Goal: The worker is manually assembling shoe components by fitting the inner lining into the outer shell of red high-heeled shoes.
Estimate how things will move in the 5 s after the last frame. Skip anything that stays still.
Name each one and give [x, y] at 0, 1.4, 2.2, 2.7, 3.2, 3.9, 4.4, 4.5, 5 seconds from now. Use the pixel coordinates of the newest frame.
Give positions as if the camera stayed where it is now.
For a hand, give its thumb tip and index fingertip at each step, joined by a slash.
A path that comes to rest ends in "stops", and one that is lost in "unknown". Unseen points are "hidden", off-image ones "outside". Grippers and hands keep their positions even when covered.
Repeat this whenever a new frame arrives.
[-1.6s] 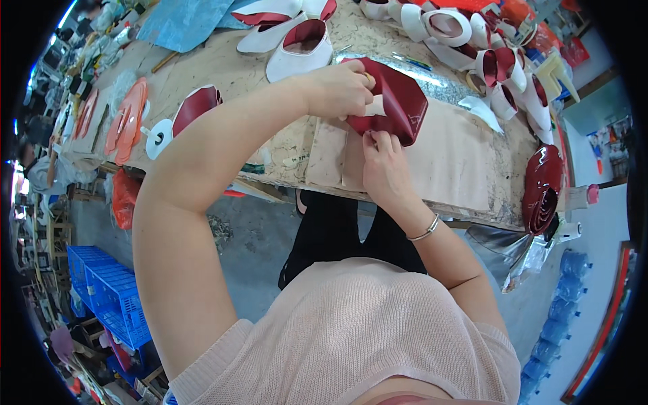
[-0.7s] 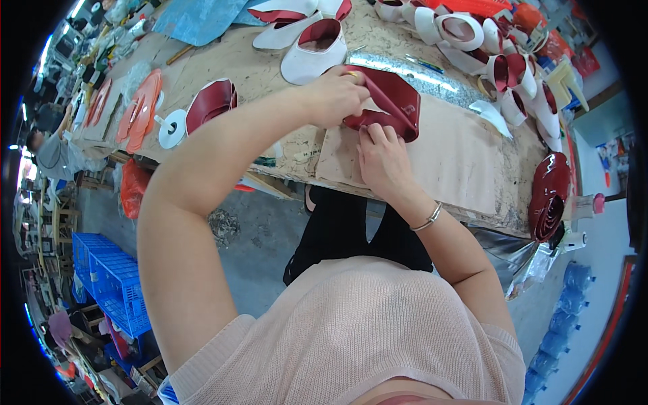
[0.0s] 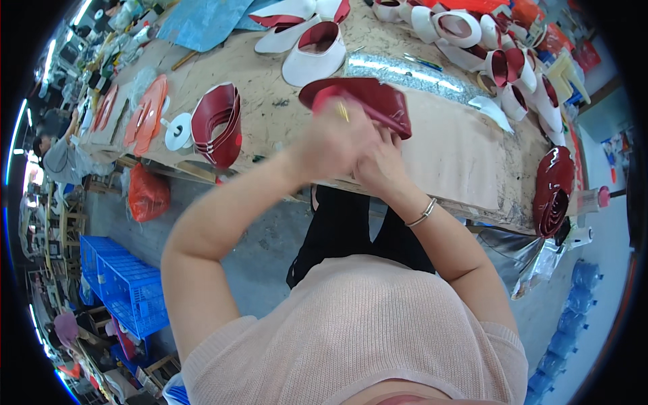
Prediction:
glossy red shoe upper: [373, 102] [380, 90] [409, 101] [407, 110] [412, 109] [410, 108] [411, 125] [410, 123] [412, 113]
left hand: [359, 144]/[365, 129] [400, 140]/[401, 128] [376, 168]/[385, 149] [406, 197]/[391, 161] [405, 202]/[398, 153] [419, 203]/[409, 152] [418, 205]/[410, 150] [419, 206]/[414, 150] [425, 210]/[421, 150]
right hand: [350, 154]/[349, 133] [425, 90]/[418, 84] [394, 141]/[402, 139] [415, 146]/[410, 136] [412, 142]/[416, 138] [437, 146]/[434, 136] [427, 138]/[431, 134] [428, 138]/[431, 133] [453, 146]/[448, 140]

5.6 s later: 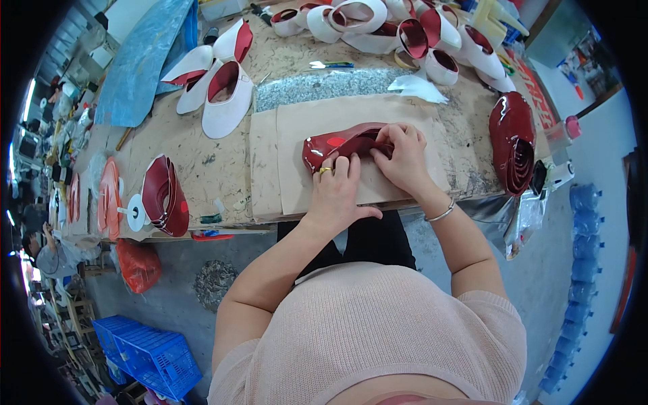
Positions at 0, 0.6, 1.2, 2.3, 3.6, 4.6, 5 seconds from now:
glossy red shoe upper: [349, 144] [348, 134] [331, 132] [328, 133] [323, 127] [324, 134] [326, 148]
left hand: [375, 213]/[356, 156] [313, 206]/[308, 165] [286, 188]/[289, 175] [292, 197]/[292, 186] [326, 165]/[332, 151] [312, 166]/[312, 144] [303, 146]/[300, 141]
right hand: [375, 151]/[380, 141] [325, 187]/[328, 158] [309, 195]/[307, 167] [314, 186]/[319, 153] [353, 109]/[330, 122] [316, 226]/[321, 212] [351, 137]/[348, 137]

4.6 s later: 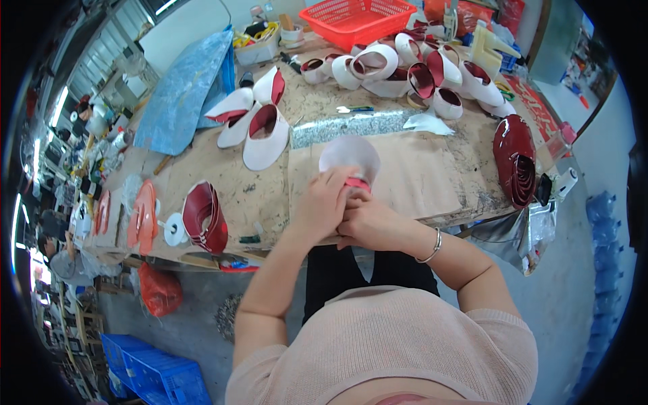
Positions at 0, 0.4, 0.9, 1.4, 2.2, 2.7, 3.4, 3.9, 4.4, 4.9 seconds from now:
glossy red shoe upper: [350, 165] [351, 180] [357, 192] [367, 194] [357, 195] [359, 198] [368, 207] [363, 205] stops
left hand: [341, 193]/[341, 174] [332, 179]/[329, 174] [337, 181]/[336, 179] [352, 204]/[345, 186] [369, 239]/[343, 205] [346, 213]/[344, 206] [355, 213]/[348, 193] [343, 215]/[345, 209] [350, 211]/[348, 192] [348, 212]/[348, 191]
right hand: [345, 244]/[350, 232] [373, 169]/[370, 169] [368, 171]/[372, 169] [350, 185]/[345, 170] [355, 185]/[347, 168] [359, 186]/[351, 174] [351, 183]/[353, 175] [350, 186]/[349, 175] [359, 180]/[360, 169] [356, 176]/[363, 165]

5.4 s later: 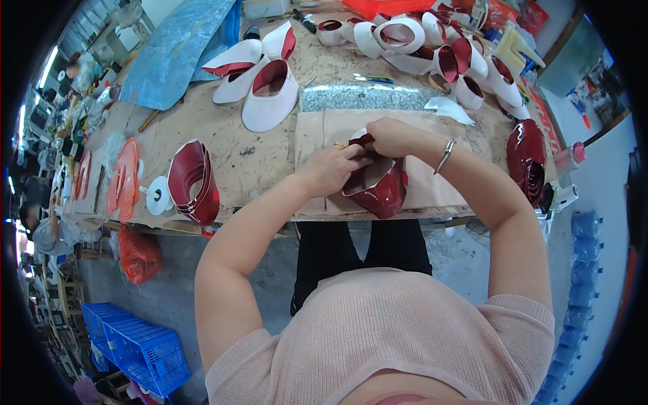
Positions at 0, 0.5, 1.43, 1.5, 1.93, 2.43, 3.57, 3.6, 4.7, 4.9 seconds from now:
glossy red shoe upper: [377, 180] [387, 178] [396, 169] [397, 170] [397, 170] [395, 172] [387, 146] [383, 146] [197, 169] [189, 161]
left hand: [347, 171]/[367, 161] [358, 183]/[374, 165] [380, 175]/[386, 159] [382, 175]/[386, 163] [386, 173]/[397, 155] [405, 178]/[413, 158] [353, 175]/[362, 153] [352, 176]/[361, 154] [214, 191]/[207, 198] [237, 160]/[226, 160]
right hand: [369, 148]/[374, 140] [393, 156]/[388, 141] [406, 152]/[395, 130] [408, 152]/[397, 131] [416, 150]/[404, 126] [421, 160]/[413, 133] [389, 160]/[419, 127] [383, 164]/[407, 129] [405, 168]/[406, 164] [404, 170]/[405, 167]

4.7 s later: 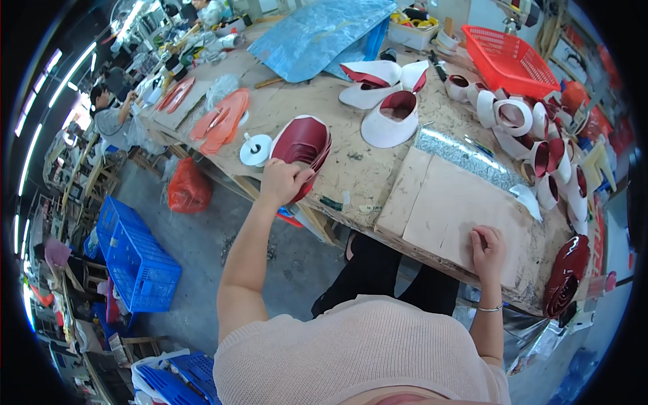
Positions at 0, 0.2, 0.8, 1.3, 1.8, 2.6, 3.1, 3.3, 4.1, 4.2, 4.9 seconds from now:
white shoe upper with red lining: [391, 118] [391, 118] [454, 174] [468, 187] [507, 211] stops
white shoe upper with red lining: [364, 95] [364, 95] [395, 153] [403, 151] [383, 114] [381, 133] stops
flattened white and red shoe upper: [371, 73] [371, 73] [403, 122] [407, 124] [381, 90] [387, 106] stops
folded white and red shoe upper: [414, 76] [414, 76] [444, 107] [446, 112] [427, 104] [432, 110] stops
stack of thin white reinforcement pieces: [526, 199] [526, 199] [526, 199] [526, 199] [526, 199] [487, 185] [465, 189] [464, 192] [506, 213] [503, 213] [514, 216]
left hand: [309, 173]/[298, 175] [345, 158]/[335, 154] [455, 175]/[454, 147] [415, 157]/[416, 141] [378, 121]/[373, 104] [485, 195]/[490, 187] [468, 211]/[475, 200] [468, 215]/[474, 205] [505, 230]/[510, 221] [502, 232]/[509, 220] [519, 216]/[516, 212]
right hand: [475, 234]/[477, 231] [473, 235]/[475, 233] [469, 222]/[470, 220] [476, 194]/[484, 183] [503, 211]/[504, 203] [500, 232]/[508, 218] [472, 225]/[483, 212] [476, 223]/[479, 216] [519, 231]/[522, 224] [513, 231]/[515, 224] [537, 234]/[534, 232]

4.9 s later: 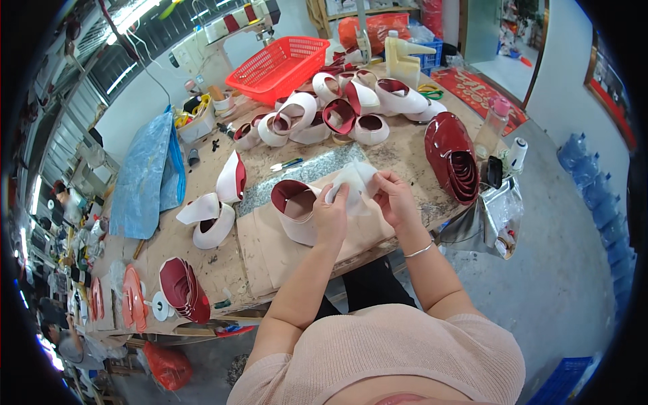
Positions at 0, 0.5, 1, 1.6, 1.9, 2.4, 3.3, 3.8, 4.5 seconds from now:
white shoe upper with red lining: [299, 210] [299, 210] [306, 212] [281, 221] [281, 221] [281, 221] [279, 227] [287, 238] [272, 231]
stack of thin white reinforcement pieces: [348, 184] [359, 173] [353, 191] stops
single thin white reinforcement piece: [367, 177] [413, 145] [405, 162] [299, 266] [287, 250] [293, 250] [290, 254] [293, 268] hidden
left hand: [344, 183]/[345, 181] [344, 169]/[326, 154] [331, 210]/[316, 190] [294, 272]/[289, 259] [273, 251]/[267, 239] [281, 253]/[268, 238] [315, 286]/[273, 244] [307, 291]/[270, 260] [261, 227]/[267, 208]
right hand: [378, 174]/[376, 175] [428, 147]/[421, 140] [410, 173]/[412, 164] [312, 274]/[303, 255] [296, 252]/[296, 232] [300, 247]/[303, 226] [308, 282]/[296, 246] [317, 286]/[301, 265] [296, 204]/[281, 207]

